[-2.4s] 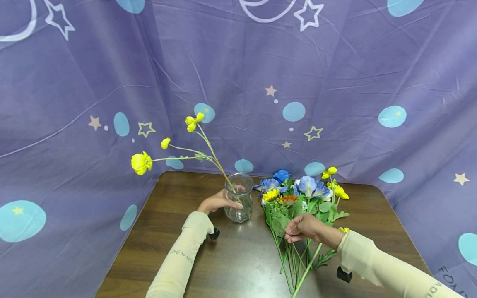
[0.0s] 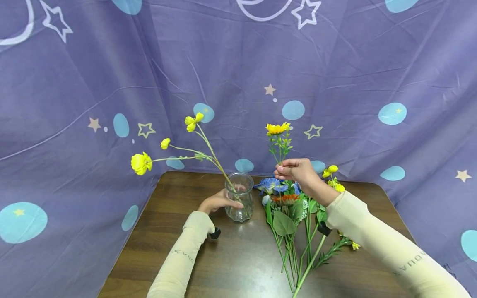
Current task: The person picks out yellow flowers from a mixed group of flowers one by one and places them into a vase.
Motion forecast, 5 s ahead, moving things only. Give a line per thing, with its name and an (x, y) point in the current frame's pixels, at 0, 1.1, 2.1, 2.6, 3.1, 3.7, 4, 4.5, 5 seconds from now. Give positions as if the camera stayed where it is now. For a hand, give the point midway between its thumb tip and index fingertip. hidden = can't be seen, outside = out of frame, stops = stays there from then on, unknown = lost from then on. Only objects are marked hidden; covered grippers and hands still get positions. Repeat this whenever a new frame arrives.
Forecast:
yellow sunflower with leafy stem: (279, 142) (273, 127) (263, 125) (256, 125) (248, 125) (241, 130) (237, 133) (235, 137) (233, 141)
right hand: (272, 168) (261, 151) (247, 150) (242, 151) (238, 151) (235, 155) (232, 157) (231, 161) (231, 164)

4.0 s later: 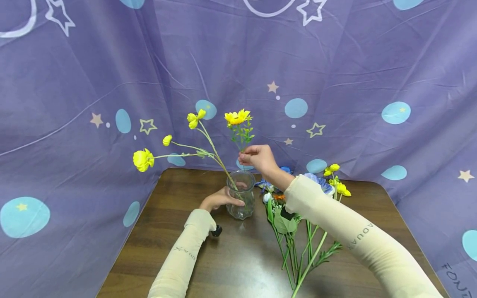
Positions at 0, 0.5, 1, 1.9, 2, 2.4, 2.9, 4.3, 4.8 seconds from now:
yellow sunflower with leafy stem: (240, 131) (238, 135) (235, 138) (237, 145) (237, 146) (235, 148) (234, 150) (236, 154) (234, 155)
right hand: (234, 155) (233, 159) (233, 162) (232, 167) (233, 168) (232, 170) (231, 171) (236, 176) (235, 178)

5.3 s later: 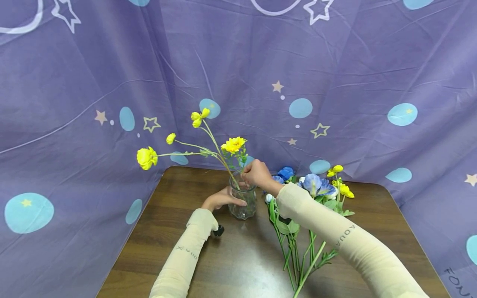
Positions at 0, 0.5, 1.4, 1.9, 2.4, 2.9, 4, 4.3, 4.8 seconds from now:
yellow sunflower with leafy stem: (237, 155) (235, 156) (233, 158) (232, 160) (233, 164) (234, 168) (236, 172) stops
right hand: (238, 178) (237, 179) (239, 181) (241, 181) (242, 180) (243, 180) (247, 170) (264, 164) (295, 169)

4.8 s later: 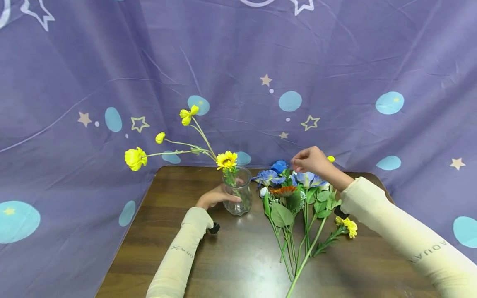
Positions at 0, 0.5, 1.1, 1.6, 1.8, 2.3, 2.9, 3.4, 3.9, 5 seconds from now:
yellow carnation with leafy stem: (333, 236) (333, 236) (333, 236) (333, 236) (333, 236) (333, 236) (330, 232) (330, 228) (324, 210) (316, 202)
right hand: (287, 163) (306, 177) (317, 204) (316, 232) (316, 241) (310, 257) (310, 255) (311, 253) (311, 237) (308, 225)

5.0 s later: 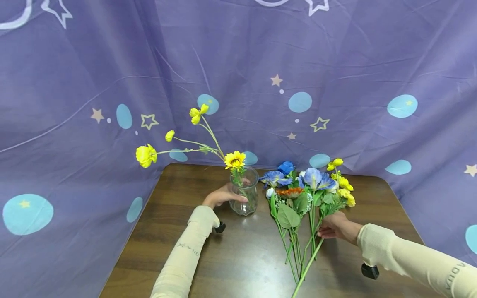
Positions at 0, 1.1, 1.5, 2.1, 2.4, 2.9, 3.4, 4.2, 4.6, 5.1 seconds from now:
yellow carnation with leafy stem: (336, 206) (328, 194) (323, 190) (319, 165) (316, 151) (312, 133) (313, 118) (304, 109) (295, 111) (285, 115)
right hand: (314, 227) (298, 217) (298, 210) (296, 188) (294, 177) (293, 164) (290, 154) (283, 145) (274, 147) (265, 150)

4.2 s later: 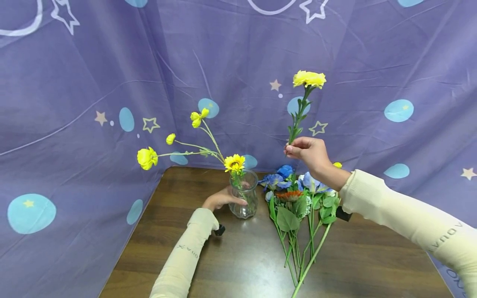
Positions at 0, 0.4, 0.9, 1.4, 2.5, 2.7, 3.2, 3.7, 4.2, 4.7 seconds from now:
yellow carnation with leafy stem: (300, 112) (292, 114) (281, 118) (268, 125) (254, 136) (253, 138) (254, 145) (248, 149) (245, 151) (249, 150)
right hand: (282, 147) (273, 149) (264, 153) (255, 158) (247, 168) (246, 170) (244, 177) (241, 179) stops

